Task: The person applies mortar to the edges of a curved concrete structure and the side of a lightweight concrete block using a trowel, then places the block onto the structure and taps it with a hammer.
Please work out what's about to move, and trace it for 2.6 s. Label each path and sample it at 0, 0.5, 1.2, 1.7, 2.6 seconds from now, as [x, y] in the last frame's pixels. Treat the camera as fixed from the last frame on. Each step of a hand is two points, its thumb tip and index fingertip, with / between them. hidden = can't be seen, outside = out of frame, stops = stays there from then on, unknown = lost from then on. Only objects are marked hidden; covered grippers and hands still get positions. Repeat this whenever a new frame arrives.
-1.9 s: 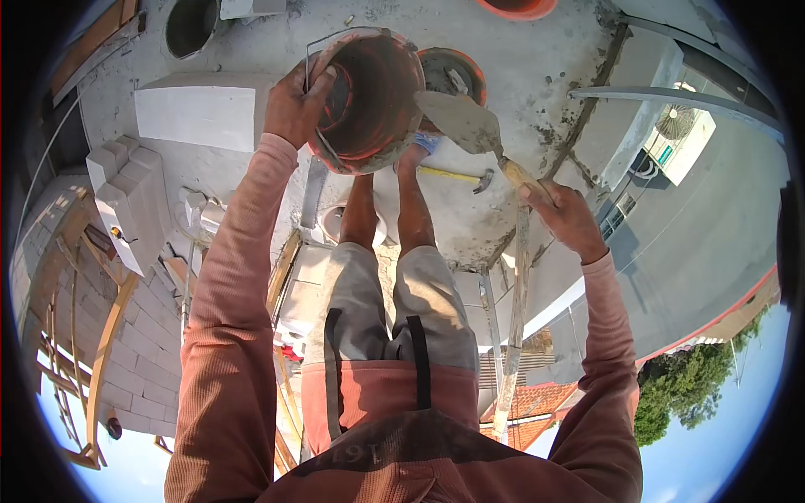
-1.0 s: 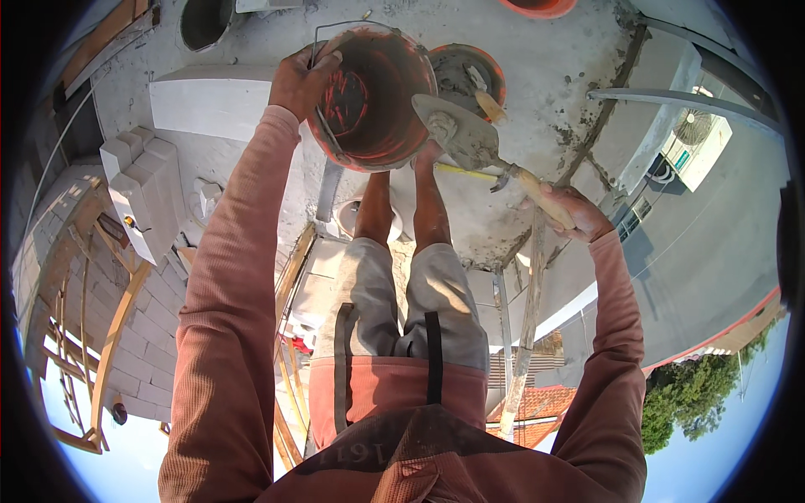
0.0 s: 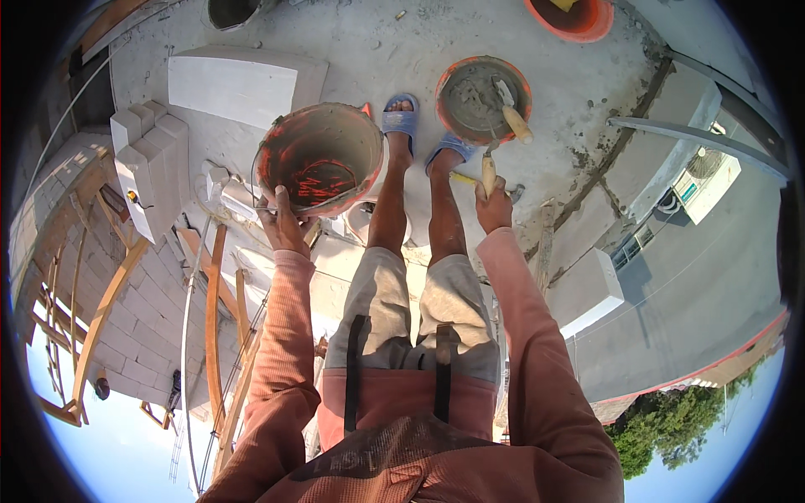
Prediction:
empty mortar-stained orange bucket: [320, 160] [313, 161] [229, 176] [143, 194] [94, 111]
large pointed trowel with wooden handle: [488, 166] [366, 170] [234, 169] [142, 188] [93, 107]
left hand: [279, 182]/[270, 185] [300, 214]/[281, 204] [236, 218]/[248, 209] [151, 227]/[158, 219] [94, 133]/[105, 126]
right hand: [476, 179]/[494, 174] [413, 216]/[427, 226] [309, 137]/[349, 127] [187, 155]/[206, 148] unknown

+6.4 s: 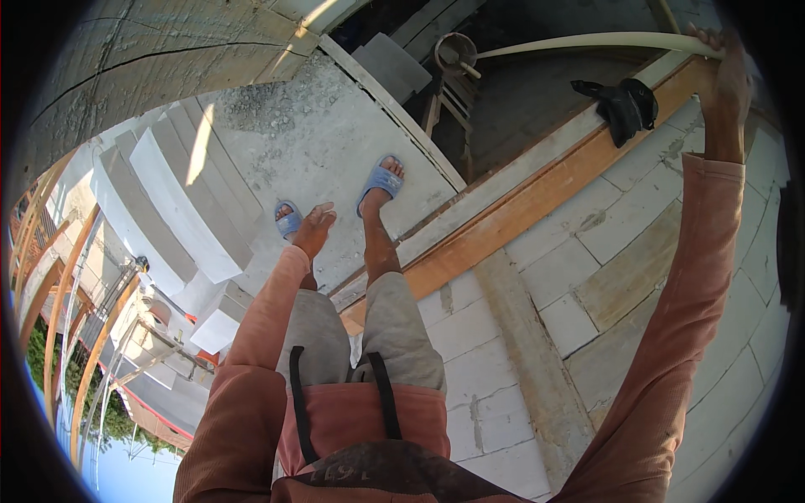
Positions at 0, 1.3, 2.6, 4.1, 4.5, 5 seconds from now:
empty mortar-stained orange bucket: [455, 53] [428, 33] hidden hidden hidden hidden
long white plastic pipe: [604, 40] outside hidden [700, 246] hidden hidden
left hand: [336, 222]/[335, 205] [331, 246]/[332, 229] [321, 246]/[320, 238] [347, 219]/[356, 202] [370, 245]/[375, 206] unknown

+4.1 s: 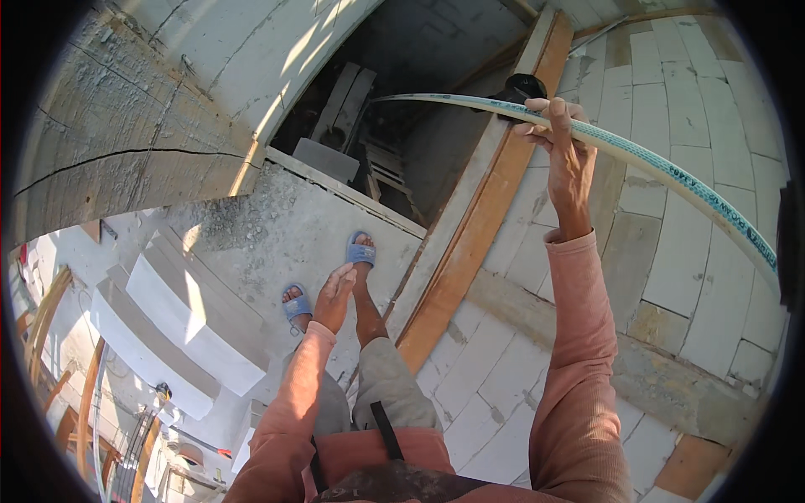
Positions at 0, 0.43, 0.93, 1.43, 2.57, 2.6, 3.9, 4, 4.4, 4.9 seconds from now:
long white plastic pipe: [572, 127] [726, 60] [657, 55] hidden [625, 54] [625, 55] hidden hidden hidden hidden
left hand: [346, 277]/[347, 264] [373, 277]/[365, 252] [730, 229]/[688, 131] unknown

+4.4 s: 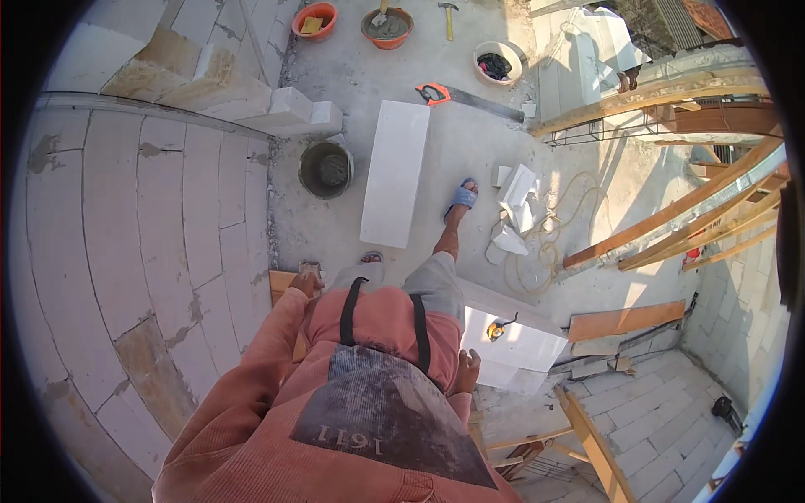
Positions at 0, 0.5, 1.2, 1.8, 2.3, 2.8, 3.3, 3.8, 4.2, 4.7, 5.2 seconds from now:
small trowel with wooden handle: [381, 15] [381, 15] [381, 15] [410, 30] [394, 16] [415, 32] [396, 23] [399, 22] [401, 24] [396, 38] [402, 27]
left hand: [315, 269]/[318, 275] [416, 214]/[416, 221] [345, 60]/[349, 72] [366, 42]/[365, 53] [370, 42]/[367, 50] [376, 32]/[376, 42] [376, 32]/[377, 42] [374, 25]/[374, 35] [376, 17]/[376, 27] [367, 34]/[367, 44] [322, 20]/[319, 18]
right hand: [463, 346]/[470, 343] [581, 180]/[586, 178] [383, 1]/outside [406, 26]/[420, 30] [397, 6]/[391, 9] [411, 31]/[420, 31] [401, 14]/[392, 18] [395, 14]/[395, 21] [409, 19]/[410, 18] [395, 34]/[403, 34] [402, 25]/[410, 25]

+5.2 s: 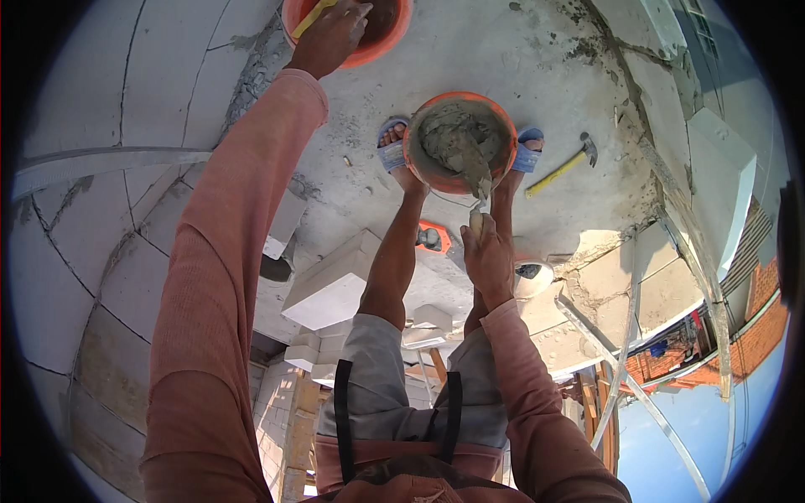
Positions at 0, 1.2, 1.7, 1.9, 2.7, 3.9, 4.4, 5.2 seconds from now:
orange bucket of wet mortar: [459, 142] [459, 142] [459, 142] [459, 142] [471, 143] [476, 145] [478, 141] [482, 119]
small trowel with wooden handle: [478, 180] [484, 191] [482, 186] [486, 187] [471, 164] [460, 166] [502, 184] [520, 128]
yellow sponge: [312, 16] [452, 147] [406, 92] [354, 28] [349, 37] stops
left hand: [362, 21]/[365, 3] [445, 156]/[422, 120] [411, 95]/[368, 80] [366, 32]/[320, 29] [426, 109]/[416, 105] [433, 123]/[426, 113] [442, 107]/[434, 98] [477, 70]/[470, 52]
right hand: [466, 225]/[481, 215] [475, 224]/[482, 221] [471, 225]/[482, 217] [475, 218]/[492, 207] [493, 154]/[473, 164] [480, 160]/[461, 163] [519, 181]/[499, 189] [531, 165]/[536, 147]

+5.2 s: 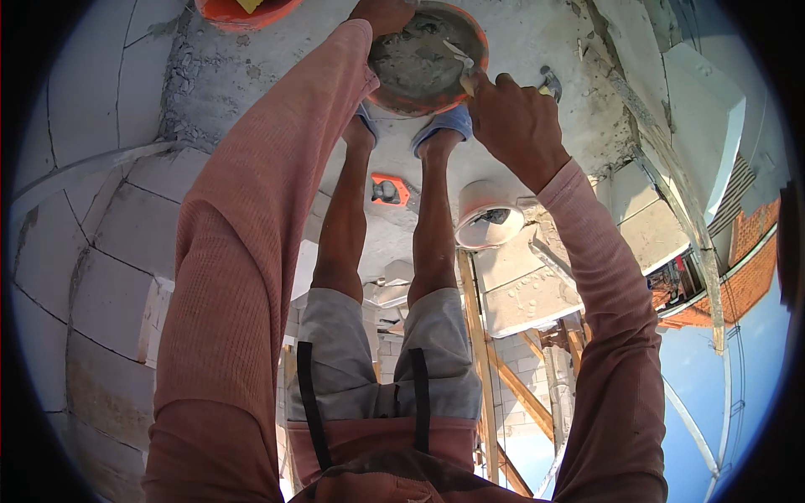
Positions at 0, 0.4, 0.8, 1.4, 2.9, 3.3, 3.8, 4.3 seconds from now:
orange bucket of wet mortar: [424, 58] [425, 56] [424, 54] [434, 40] [446, 42] stops
small trowel with wooden handle: [462, 58] [466, 65] [408, 91] [457, 59] [475, 64] [479, 24] [431, 77] [465, 40]
left hand: [414, 6]/outside [346, 46]/[345, 50] [353, 61]/[369, 70] [379, 22]/[378, 15] [400, 19]/[398, 16] [382, 17]/[379, 15] [388, 23]/[390, 22] [392, 20]/[392, 19]
right hand: [478, 97]/[483, 77] [462, 89]/[470, 87] [420, 75]/[401, 89] [448, 83]/[467, 76] [493, 50]/[485, 74] [500, 53]/[503, 43] [444, 62]/[435, 75] [457, 76]/[471, 66]

